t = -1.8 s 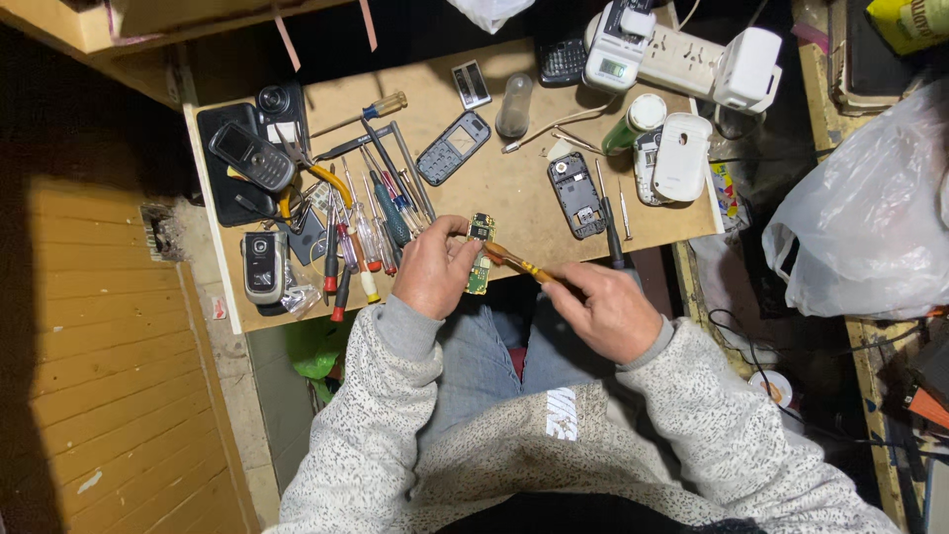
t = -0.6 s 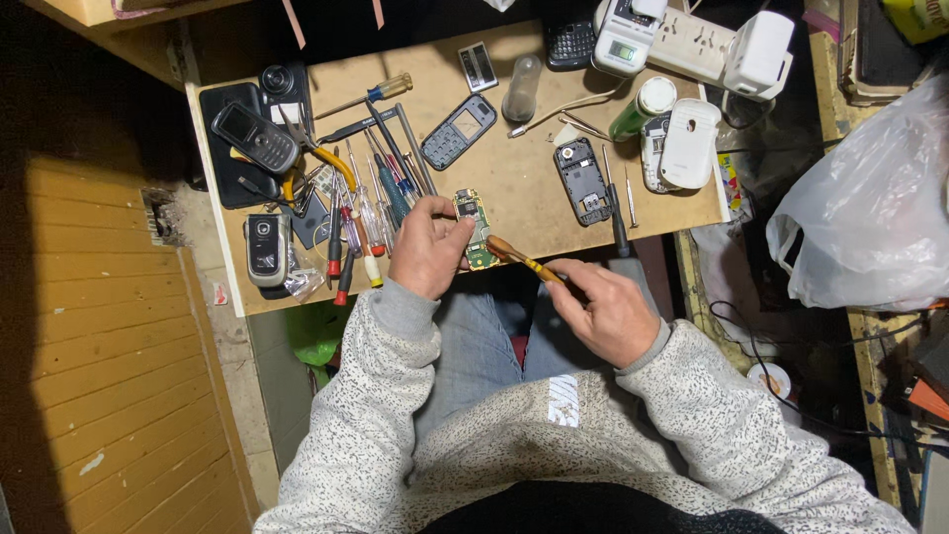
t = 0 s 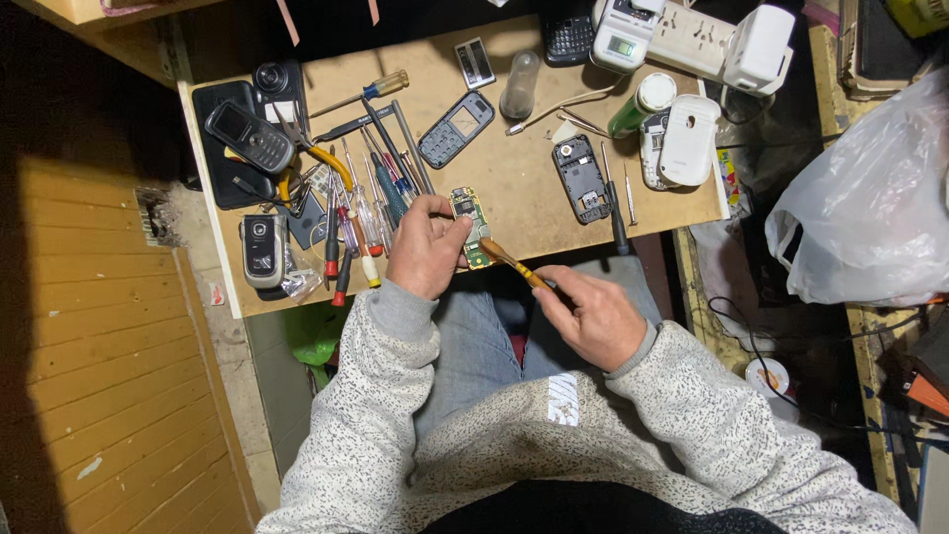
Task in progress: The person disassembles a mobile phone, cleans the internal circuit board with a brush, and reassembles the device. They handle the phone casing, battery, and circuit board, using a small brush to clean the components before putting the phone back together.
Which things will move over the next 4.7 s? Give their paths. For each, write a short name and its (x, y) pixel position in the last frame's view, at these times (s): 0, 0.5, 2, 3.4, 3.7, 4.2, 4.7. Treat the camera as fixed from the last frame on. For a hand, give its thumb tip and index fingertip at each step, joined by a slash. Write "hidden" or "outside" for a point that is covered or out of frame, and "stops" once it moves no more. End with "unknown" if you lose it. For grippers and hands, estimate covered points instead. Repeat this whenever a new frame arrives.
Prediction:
green phone circuit board: (470, 227) (472, 232) (467, 230) (472, 248) (468, 246) (469, 242) (472, 256)
orange and yellow toothbrush: (528, 274) (539, 277) (555, 262) (538, 269) (553, 258) (547, 253) (549, 224)
left hand: (468, 225)/(457, 214) (466, 223)/(453, 214) (454, 225)/(433, 206) (495, 252)/(469, 218) (488, 250)/(461, 221) (489, 248)/(461, 220) (479, 260)/(451, 231)
right hand: (542, 289)/(539, 270) (544, 291)/(541, 271) (550, 277)/(552, 259) (545, 272)/(543, 263) (553, 270)/(554, 261) (554, 258)/(553, 250) (539, 246)/(530, 223)

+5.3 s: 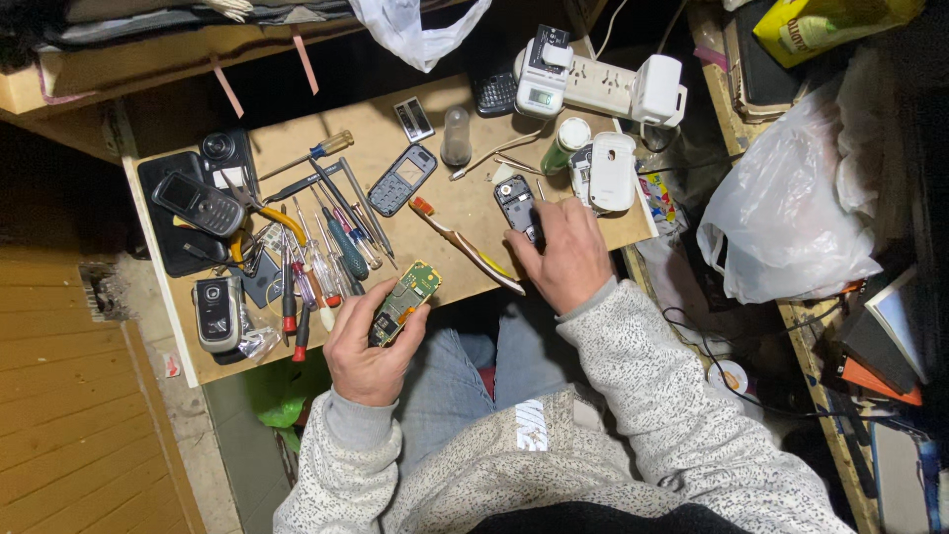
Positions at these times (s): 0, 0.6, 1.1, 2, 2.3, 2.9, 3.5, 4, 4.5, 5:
green phone circuit board: (403, 301) (432, 263) (413, 263) stops
black phone inner housing: (520, 212) (515, 207) (469, 266) (445, 288) (447, 287) (438, 287) (445, 289) (443, 293) stops
small silver screwdriver: (562, 223) (562, 223) (562, 223) (564, 212) (566, 217) (463, 264) (461, 257) (460, 262) (456, 264) (453, 258)
small black and orange speaker module: (510, 190) (502, 185) (451, 242) (433, 259) stops
left hand: (425, 309)/(394, 282) (442, 276)/(422, 253) (460, 264)/(462, 239) (435, 278)/(438, 264) (436, 277)/(438, 264) (434, 272)/(434, 254) (439, 279)/(439, 257) (434, 281)/(439, 260) (430, 275)/(439, 245) (429, 276)/(438, 248)
right hand: (508, 237)/(526, 212) (502, 226)/(535, 197) (463, 291)/(489, 250) (556, 235)/(561, 225) (563, 230)/(570, 224) (474, 264)/(460, 256) (475, 259)/(462, 254) (469, 256)/(463, 255) (467, 261)/(457, 257) (465, 258)/(453, 250)

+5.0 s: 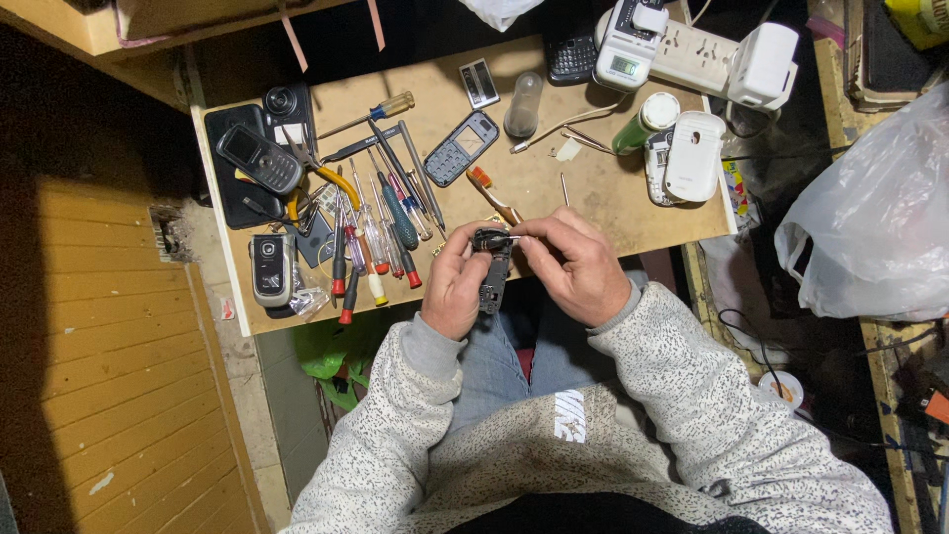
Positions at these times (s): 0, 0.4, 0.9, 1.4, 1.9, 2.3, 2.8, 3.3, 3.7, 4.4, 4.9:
black phone inner housing: (492, 271) (492, 270) (486, 276) (498, 288) (500, 282) (489, 305) (493, 307) (493, 309) (494, 300) (475, 301) (486, 289)
small silver screwdriver: (513, 237) (512, 241) (583, 211) (597, 223) stops
small black and orange speaker module: (492, 240) (488, 237) (485, 234) (499, 246) (534, 226) (572, 210) (565, 214) (532, 238) (519, 247) (516, 255) (535, 226)
left hand: (483, 253)/(495, 225) (483, 249)/(485, 213) (465, 235)/(484, 217) (472, 244)/(491, 219) (473, 252)/(489, 223) (469, 272)/(488, 242) (471, 275)/(490, 242) (498, 268)/(498, 249) (506, 258)/(516, 258) (497, 261)/(502, 272) (481, 265)/(475, 231)
right hand: (525, 238)/(514, 230) (522, 241)/(513, 233) (587, 214)/(591, 210) (510, 248)/(511, 221) (539, 227)/(541, 214) (583, 208)/(577, 189) (586, 207)/(567, 200) (542, 238)/(537, 232) (524, 249)/(524, 242) (523, 262)/(518, 232) (544, 237)/(545, 210)

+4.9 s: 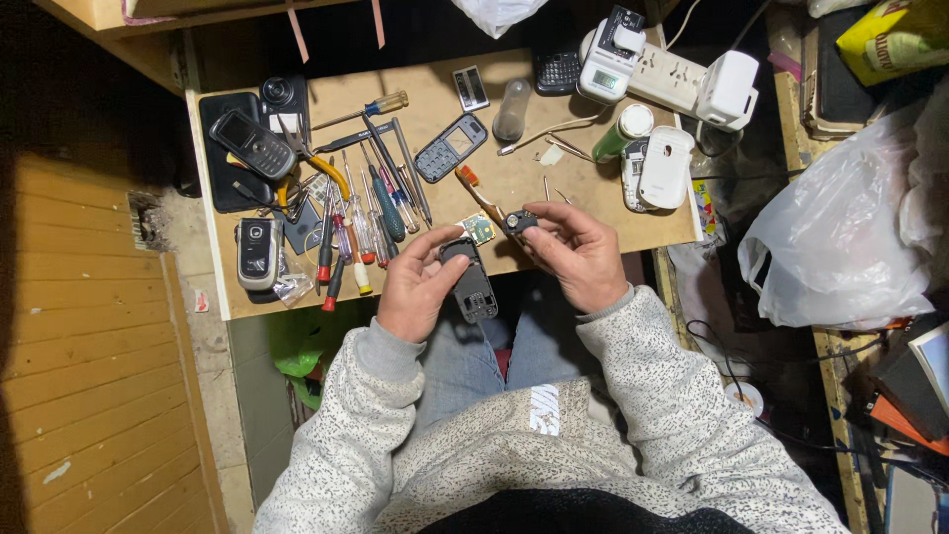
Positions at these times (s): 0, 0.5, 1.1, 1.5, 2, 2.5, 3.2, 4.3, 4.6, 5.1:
black phone inner housing: (470, 280) (469, 269) (469, 269) (470, 269) (470, 270) (471, 272) (475, 275) (487, 273) stops
small black and orange speaker module: (519, 223) (531, 211) (528, 214) (520, 220) (529, 211) (536, 204) (533, 215) (500, 241) (496, 245) (490, 245)
left hand: (466, 257)/(462, 224) (448, 252)/(454, 224) (446, 251)/(453, 223) (446, 250)/(452, 224) (447, 254)/(453, 226) (446, 256)/(451, 230) (449, 253)/(454, 227) (464, 255)/(463, 226) (470, 257)/(469, 226) (477, 262)/(474, 227)
right hand: (528, 233)/(529, 208) (538, 224)/(542, 198) (540, 225)/(543, 198) (528, 231)/(530, 206) (547, 212)/(541, 222) (554, 210)/(549, 220) (541, 227)/(550, 198) (507, 249)/(516, 222) (504, 252)/(510, 231) (502, 252)/(505, 233)

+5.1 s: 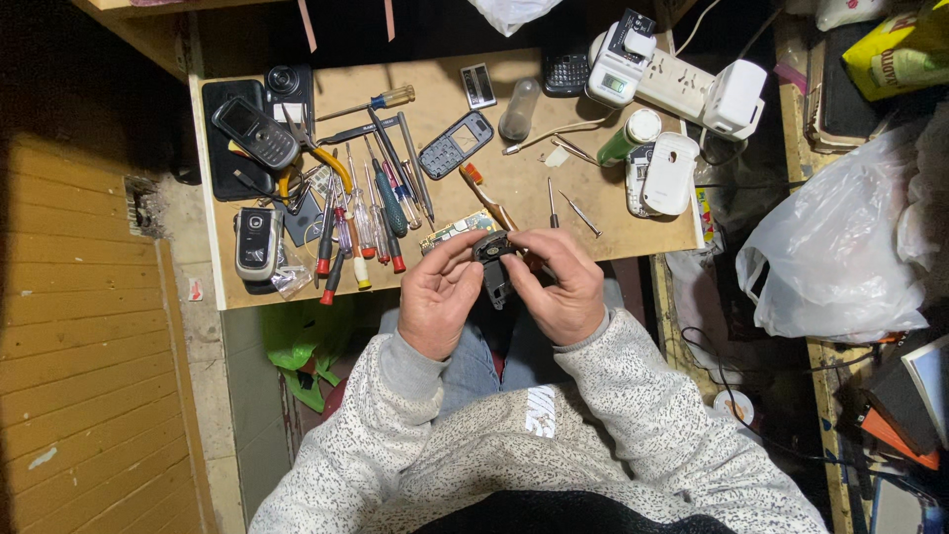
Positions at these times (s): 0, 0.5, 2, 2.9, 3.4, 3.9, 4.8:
green phone circuit board: (458, 230) (458, 230) (458, 230) (458, 230) (458, 230) (458, 230) (485, 243)
black phone inner housing: (495, 271) (495, 272) (504, 288) (496, 280) (474, 286) (442, 282) (406, 278)
small black and orange speaker module: (494, 246) (491, 245) (494, 251) (490, 243) (465, 252) (429, 250) (403, 243)
left hand: (480, 263)/(478, 227) (478, 259)/(476, 225) (487, 258)/(487, 233) (482, 256)/(482, 241) (459, 263)/(457, 248) (426, 271)/(428, 258) (390, 256)/(392, 248)
right hand: (506, 254)/(510, 234) (515, 247)/(514, 234) (510, 253)/(506, 237) (508, 252)/(508, 240) (490, 277)/(486, 279) (494, 270)/(494, 253) (518, 265)/(519, 226)

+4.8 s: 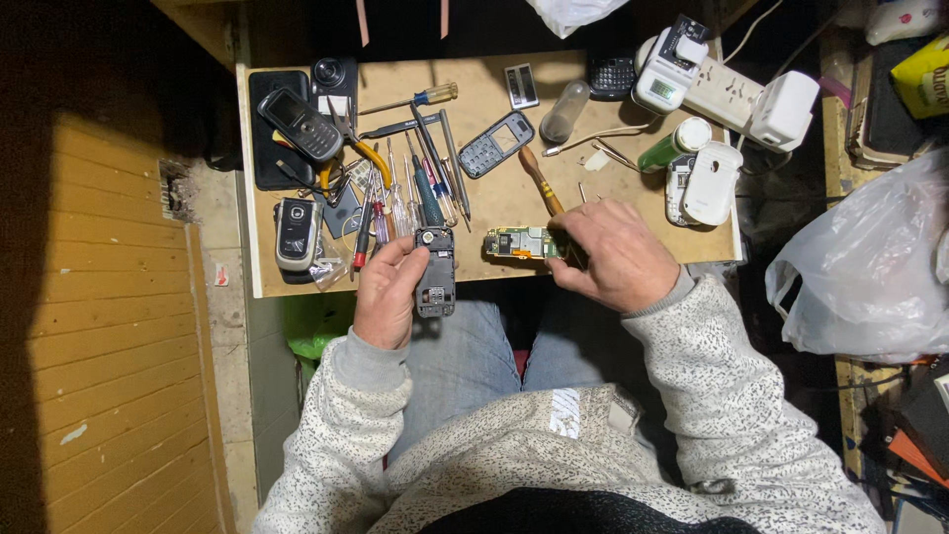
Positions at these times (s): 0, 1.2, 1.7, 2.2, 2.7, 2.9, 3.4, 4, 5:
green phone circuit board: (523, 243) (535, 271) (535, 260) (538, 251) (538, 260) (525, 269) (519, 272) (560, 274) (549, 270)
black phone inner housing: (434, 273) (480, 281) (484, 278) (486, 273) (493, 267) stops
small black and orange speaker module: (433, 239) (483, 250) (483, 246) (485, 238) stops
left hand: (420, 251)/(422, 243) (504, 279)/(486, 252) (505, 272)/(485, 249) (462, 251)/(479, 242) (463, 255)/(476, 235) stops
right hand: (547, 265)/(551, 227) (562, 285)/(567, 236) (550, 274)/(548, 274) (562, 255)/(564, 257) (560, 254)/(554, 252) (548, 261)/(540, 261) (537, 263)/(531, 267) (573, 252)/(559, 254) (526, 272)/(552, 238)

